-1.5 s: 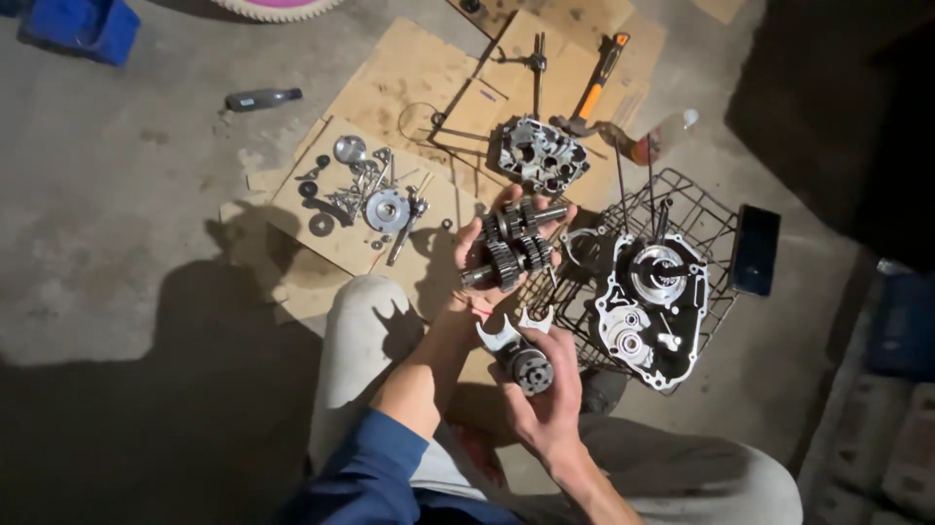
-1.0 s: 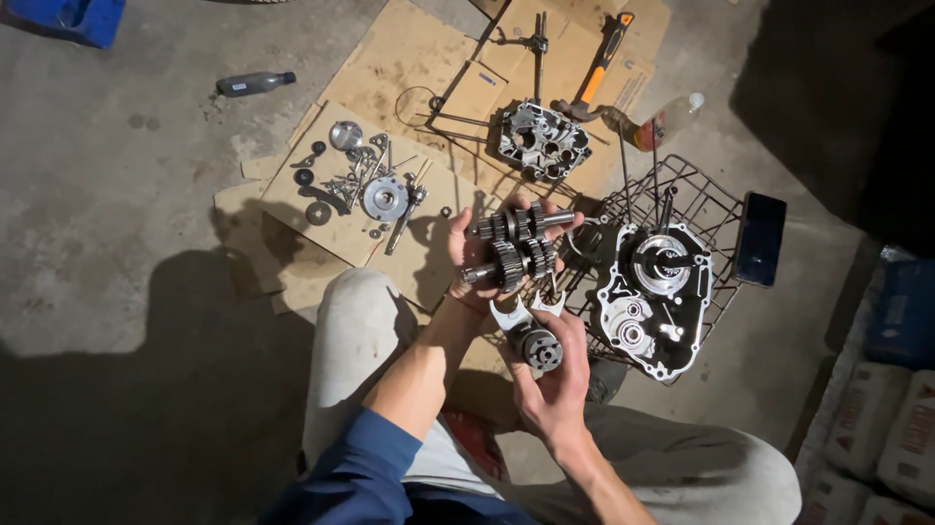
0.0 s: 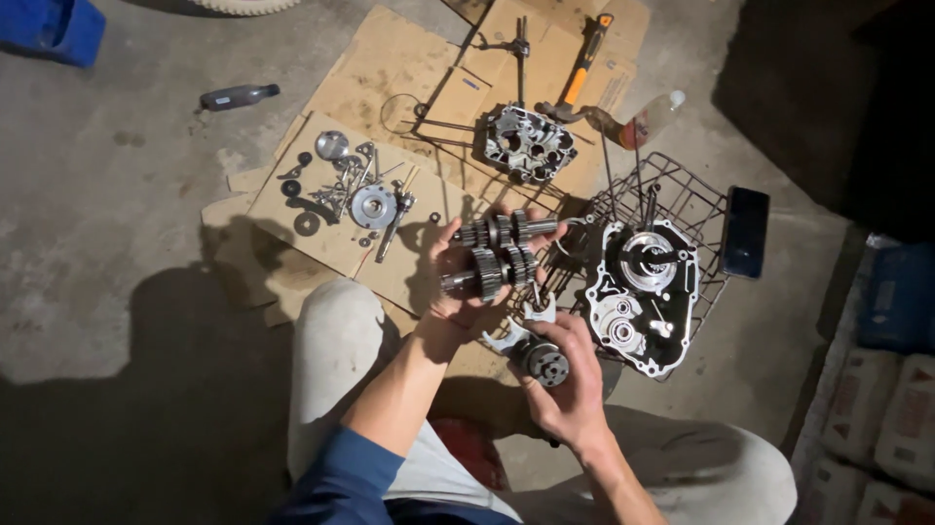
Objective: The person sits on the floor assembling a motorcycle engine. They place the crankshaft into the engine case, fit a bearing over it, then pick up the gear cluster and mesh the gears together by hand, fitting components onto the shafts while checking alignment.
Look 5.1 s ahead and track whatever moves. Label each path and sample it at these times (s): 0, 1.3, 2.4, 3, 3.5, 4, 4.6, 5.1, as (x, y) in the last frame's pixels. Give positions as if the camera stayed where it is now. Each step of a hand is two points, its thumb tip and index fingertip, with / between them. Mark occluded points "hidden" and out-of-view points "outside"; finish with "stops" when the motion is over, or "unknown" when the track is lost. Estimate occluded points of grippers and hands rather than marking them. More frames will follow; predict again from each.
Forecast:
transmission gear cluster on two shafts: (498, 254) (482, 251) (480, 255) (488, 252) (476, 255) (485, 257) stops
shift drum with forks: (538, 354) (551, 367) (537, 378) (548, 364) (549, 373) (544, 373) (540, 369) (537, 369)
left hand: (456, 216)/(508, 206) (440, 219)/(487, 211) (437, 221)/(483, 213) (442, 228)/(491, 207) (425, 230)/(473, 213) (435, 232)/(485, 219) (438, 221)/(486, 206) (439, 221)/(488, 205)
right hand: (521, 367)/(536, 326) (527, 371)/(550, 332) (534, 388)/(542, 342) (526, 377)/(544, 337) (526, 379)/(548, 340) stops

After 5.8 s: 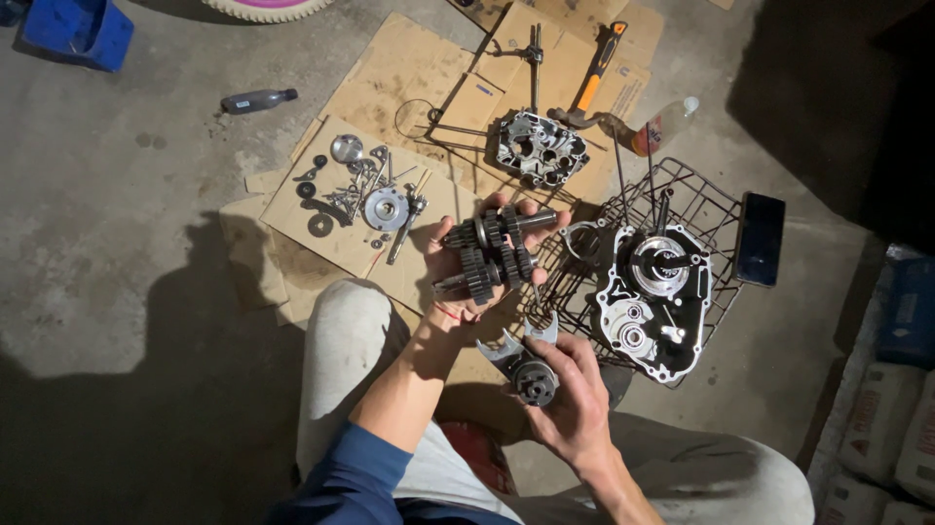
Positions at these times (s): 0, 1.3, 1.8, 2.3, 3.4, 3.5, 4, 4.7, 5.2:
transmission gear cluster on two shafts: (491, 254) (476, 238) (497, 242) (522, 272) (549, 435) (541, 414) (528, 435) (565, 412) (583, 389)
shift drum with forks: (529, 372) (649, 338) (808, 249) (645, 269) (679, 336) (699, 324) (683, 320) (718, 320) (699, 302)
left hand: (446, 220)/(495, 204) (426, 203)/(480, 186) (444, 214)/(502, 177) (454, 280)/(492, 189) (539, 523)/(509, 468) (524, 499)/(485, 432) (520, 515)/(482, 464) (549, 503)/(530, 442) (573, 467)/(564, 403)
right hand: (512, 392)/(537, 339) (622, 379)/(631, 309) (842, 291)/(784, 213) (679, 292)/(640, 240) (699, 381)/(676, 289) (730, 390)/(697, 282) (722, 358)/(673, 278) (726, 350)/(704, 292) (726, 316)/(692, 276)

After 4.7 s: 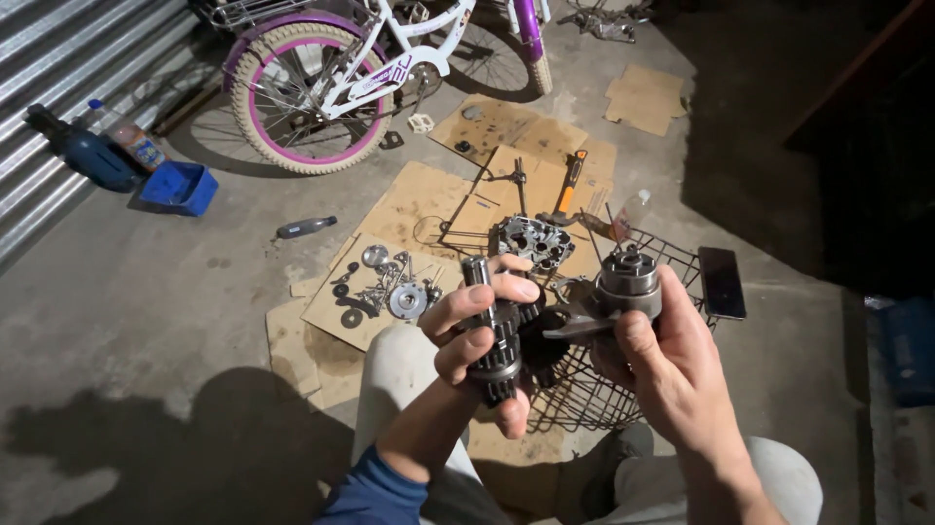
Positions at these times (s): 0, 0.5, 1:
left hand: (511, 416)/(479, 337) (527, 393)/(501, 321) (549, 409)/(510, 349)
right hand: (625, 312)/(611, 283) (632, 300)/(610, 282) (629, 336)/(618, 287)

